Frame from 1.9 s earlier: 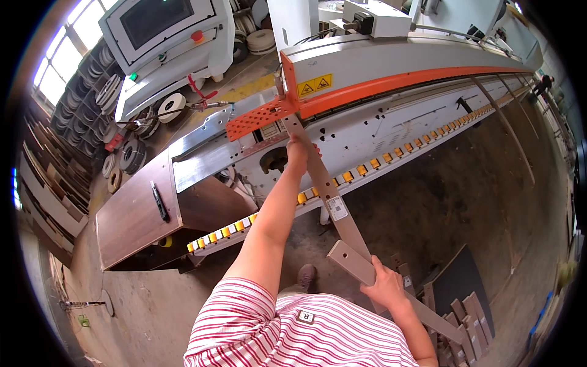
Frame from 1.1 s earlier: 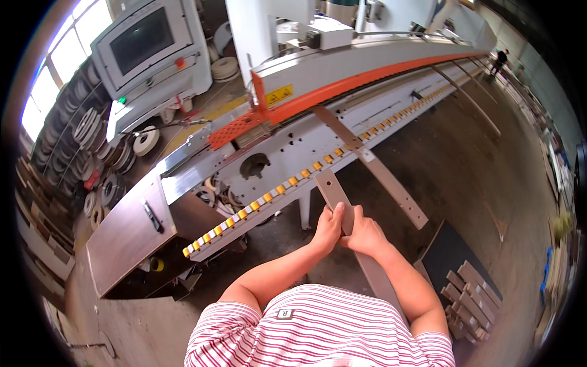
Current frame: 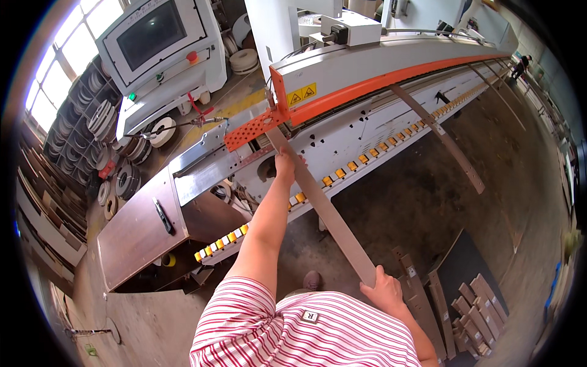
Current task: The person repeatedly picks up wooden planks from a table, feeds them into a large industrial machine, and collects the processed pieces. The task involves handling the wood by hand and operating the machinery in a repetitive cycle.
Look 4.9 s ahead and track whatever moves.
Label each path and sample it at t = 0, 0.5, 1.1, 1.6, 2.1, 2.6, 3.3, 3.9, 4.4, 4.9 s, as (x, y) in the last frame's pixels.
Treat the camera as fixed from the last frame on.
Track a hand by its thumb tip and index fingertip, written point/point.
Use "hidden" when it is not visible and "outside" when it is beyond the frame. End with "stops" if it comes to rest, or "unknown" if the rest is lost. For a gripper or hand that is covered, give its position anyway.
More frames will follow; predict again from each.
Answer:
long brown wooden plank: (323, 206) (336, 194) (496, 92) stops
long brown wooden plank: hidden hidden hidden hidden (423, 335) (425, 334) (410, 271) (322, 245) (320, 214) (322, 210)
long brown wooden plank: hidden hidden (428, 335) (428, 335) (426, 333) (423, 334) (402, 265) (330, 239) (324, 211) (325, 207)
left hand: (283, 146)/(293, 151) (293, 140)/(301, 147) (325, 187)/(320, 174) (289, 288)/(293, 278) (329, 302)/(325, 298) (349, 298)/(344, 296) (400, 244)/(399, 236) (257, 165)/(283, 169) (271, 153)/(284, 149) (273, 154)/(294, 153)
right hand: (362, 285)/(378, 275) (375, 276)/(389, 265) (382, 300)/(391, 292) (401, 318)/(409, 311) (411, 313)/(415, 309) (405, 319)/(412, 311) (384, 298)/(392, 282) (384, 325)/(395, 309) (372, 304)/(385, 287) (370, 301)/(386, 287)

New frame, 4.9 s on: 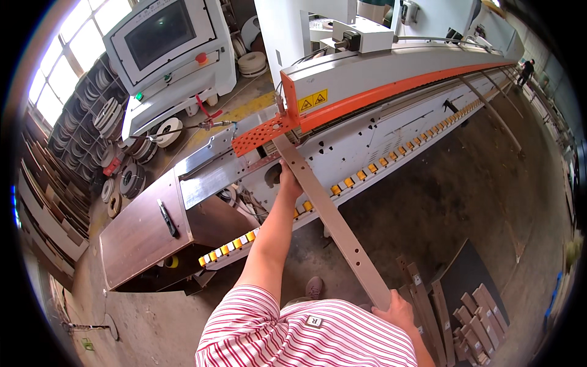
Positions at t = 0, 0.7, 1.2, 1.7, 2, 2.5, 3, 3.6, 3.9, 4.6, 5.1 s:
long brown wooden plank: (328, 217) (345, 206) (391, 192) (503, 105) stops
long brown wooden plank: (332, 216) (355, 191) (389, 211) (334, 237) (323, 227) (330, 207) (371, 177) (481, 108) stops
long brown wooden plank: hidden hidden hidden hidden hidden hidden hidden hidden hidden (405, 311) (419, 271)
long brown wooden plank: (429, 318) (429, 318) (429, 318) (429, 318) (429, 318) (429, 318) (429, 318) (429, 318) (429, 318) (409, 295) (429, 246)
left hand: (281, 160)/(302, 159) (297, 149)/(317, 150) (340, 160)/(351, 165) (295, 163)/(299, 165) (294, 159)/(300, 162) (288, 157)/(298, 163) (308, 145)/(319, 152) (345, 275)/(349, 263) (311, 303)/(313, 298) (378, 302)/(375, 298) (428, 282)/(417, 263)
right hand: (374, 310)/(390, 297) (393, 296)/(408, 281) (417, 289)/(433, 265) (372, 300)/(387, 287) (356, 284)/(372, 272) (355, 283)/(370, 273) (380, 267)/(394, 255) (385, 319)/(390, 313) (418, 315)/(422, 310) (413, 324)/(416, 311) (415, 309)/(403, 306)

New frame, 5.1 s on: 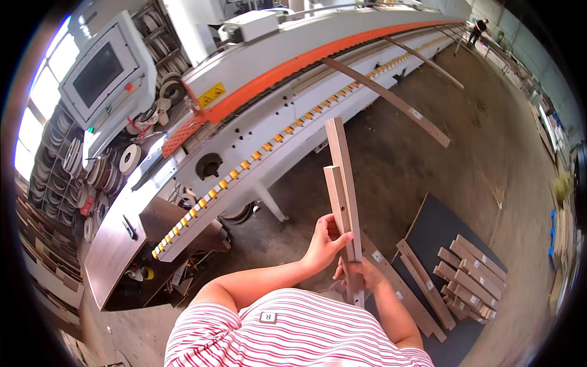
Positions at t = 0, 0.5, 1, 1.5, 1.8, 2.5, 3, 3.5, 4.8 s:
long brown wooden plank: (343, 225) (254, 203) (241, 192) (234, 188) (236, 186) (241, 185) (242, 182) (266, 169) (338, 111)
long brown wooden plank: (349, 197) (317, 272) (294, 264) (293, 262) (295, 259) (300, 258) (305, 255) (319, 231) (240, 193)
left hand: (352, 234)/(338, 217) (221, 164)/(232, 159) (217, 152)/(229, 151) (210, 147)/(220, 149) (210, 146)/(222, 147) (211, 145)/(223, 147) (211, 142)/(223, 146) (227, 130)/(240, 134) (209, 149)/(219, 151)
right hand: (350, 267)/(341, 267) (335, 304)/(347, 285) (308, 283)/(319, 263) (308, 287)/(315, 256) (308, 282)/(314, 250) (313, 281)/(319, 248) (317, 278)/(323, 245) (337, 256)/(339, 223) (285, 256)/(300, 243)

